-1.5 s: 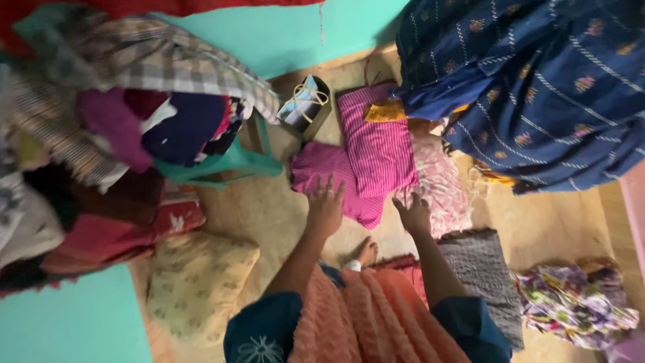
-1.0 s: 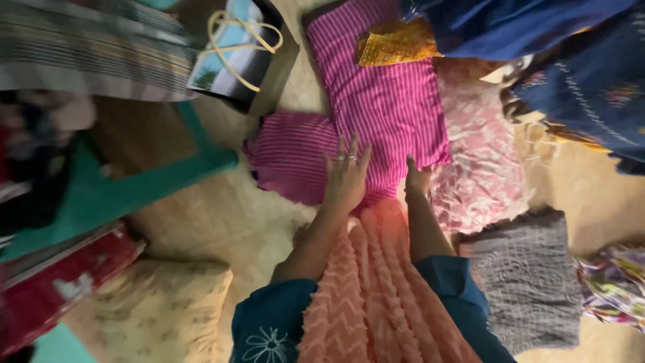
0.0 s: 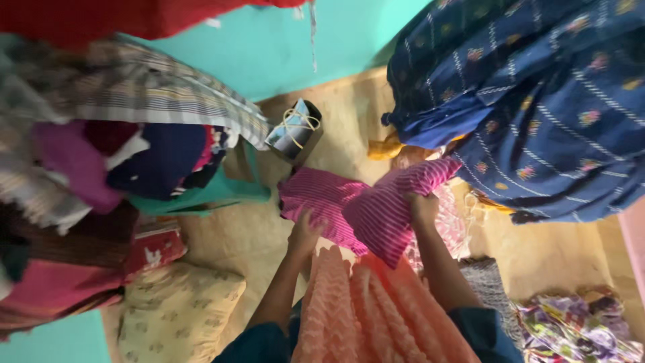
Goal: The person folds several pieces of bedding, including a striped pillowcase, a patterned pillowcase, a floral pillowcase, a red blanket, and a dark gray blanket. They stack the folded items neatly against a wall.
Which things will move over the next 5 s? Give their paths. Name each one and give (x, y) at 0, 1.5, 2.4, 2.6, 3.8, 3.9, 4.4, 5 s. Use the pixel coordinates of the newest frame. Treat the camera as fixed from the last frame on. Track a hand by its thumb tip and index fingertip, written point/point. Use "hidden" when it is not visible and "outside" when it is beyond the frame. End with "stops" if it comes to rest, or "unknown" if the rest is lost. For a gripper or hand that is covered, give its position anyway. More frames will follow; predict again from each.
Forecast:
magenta striped pillow: (395, 207) outside outside outside outside outside outside outside
left hand: (327, 220)/(309, 207) outside outside outside outside outside outside outside
right hand: (408, 194)/(413, 188) outside/(333, 361) outside outside outside outside outside outside

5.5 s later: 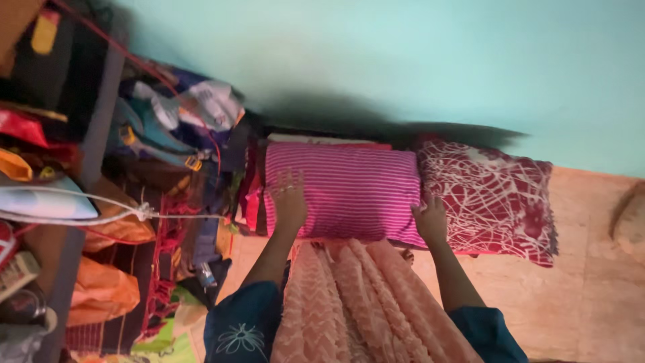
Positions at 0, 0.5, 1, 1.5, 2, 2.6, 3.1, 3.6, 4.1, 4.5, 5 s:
left hand: (299, 198)/(299, 171) (365, 197)/(374, 167) (516, 278)/(550, 259) outside outside outside outside outside outside outside outside
right hand: (412, 205)/(427, 192) (505, 262)/(528, 258) outside outside outside outside outside outside outside outside outside

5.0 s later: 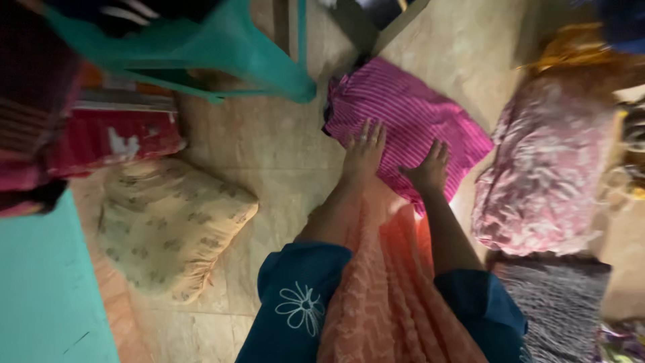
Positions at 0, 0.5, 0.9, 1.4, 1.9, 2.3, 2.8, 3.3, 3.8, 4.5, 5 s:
magenta striped pillow: (406, 129) (397, 129) (418, 200) outside outside outside outside outside outside outside outside
left hand: (378, 144)/(382, 122) (368, 148)/(376, 126) (370, 223)/(378, 174) outside unknown
right hand: (396, 165)/(440, 134) (422, 152)/(423, 139) (441, 218)/(434, 189) outside unknown

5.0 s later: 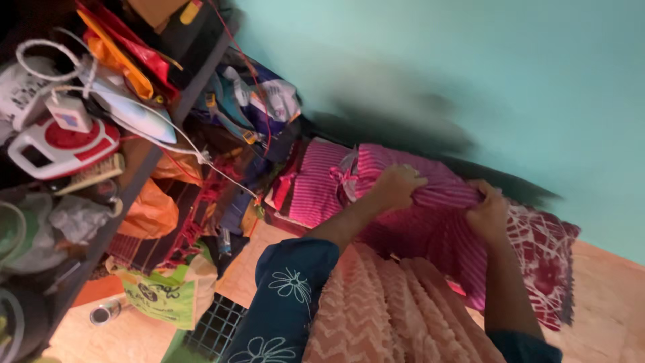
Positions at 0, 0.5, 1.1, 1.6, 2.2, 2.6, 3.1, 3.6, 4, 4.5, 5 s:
magenta striped pillow: (423, 207) (368, 146) (394, 133) (394, 133) (394, 133) (394, 133) hidden hidden hidden hidden hidden
left hand: (411, 197)/(423, 181) (338, 146)/(341, 133) (337, 181)/(342, 169) (383, 187)/(398, 167) (518, 272)/(551, 256) (592, 353)/outside outside outside outside outside outside
right hand: (467, 204)/(468, 183) (389, 148)/(397, 131) (404, 183)/(411, 169) (462, 221)/(481, 206) (587, 334)/(626, 338) outside outside outside outside outside outside

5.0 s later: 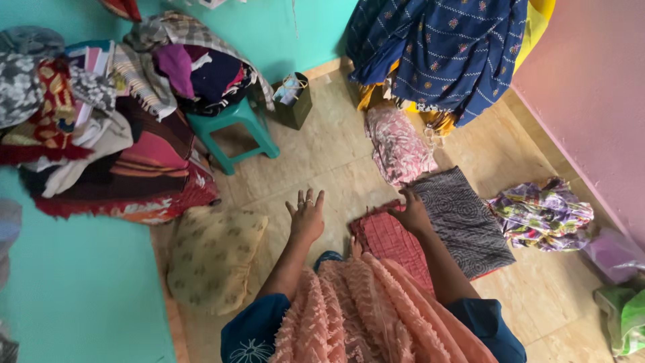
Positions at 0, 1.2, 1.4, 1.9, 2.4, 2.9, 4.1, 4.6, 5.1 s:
pink floral pillow: (399, 146) (399, 146) (399, 146) (399, 146) (399, 146) (420, 136) (353, 87) (330, 107) (322, 130)
white string: (433, 139) (433, 139) hidden hidden hidden hidden (378, 32) (347, 74) (326, 112)
left hand: (317, 217)/(321, 191) (352, 96)/(361, 78) (352, 90)/(360, 74) (387, 83)/(391, 68) (390, 103)/(389, 90) (386, 110)/(381, 99) (361, 70)/(356, 61) (338, 88)/(332, 76) (333, 102)/(315, 105)
right hand: (389, 210)/(401, 188) (403, 112)/(420, 102) (404, 102)/(421, 93) (401, 104)/(413, 97) (401, 117)/(412, 108) (417, 120)/(417, 122) (372, 61)/(368, 51) (353, 68)/(350, 62) (344, 29)/(343, 14)

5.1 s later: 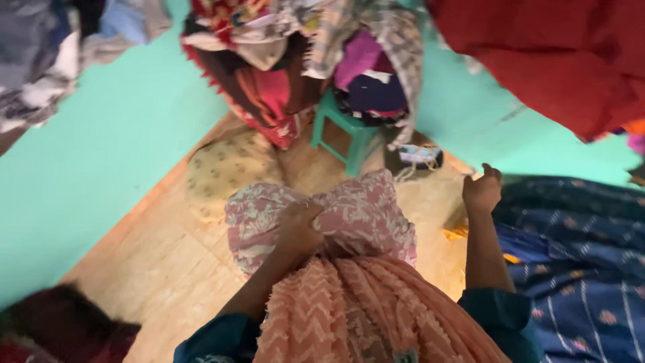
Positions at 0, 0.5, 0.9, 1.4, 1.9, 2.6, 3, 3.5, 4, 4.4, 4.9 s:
pink floral pillow: (321, 224) (231, 240) (163, 276) (103, 269) (34, 279) (38, 353) outside outside outside outside outside
left hand: (340, 233)/(324, 211) (225, 238)/(216, 228) (120, 294)/(96, 286) (37, 296)/(14, 285) outside outside outside outside outside outside outside
right hand: (467, 178)/(484, 166) (249, 241)/(243, 206) (153, 275)/(153, 255) (87, 266)/(90, 249) (16, 282)/(30, 251) (8, 352)/(33, 322) outside outside outside outside outside

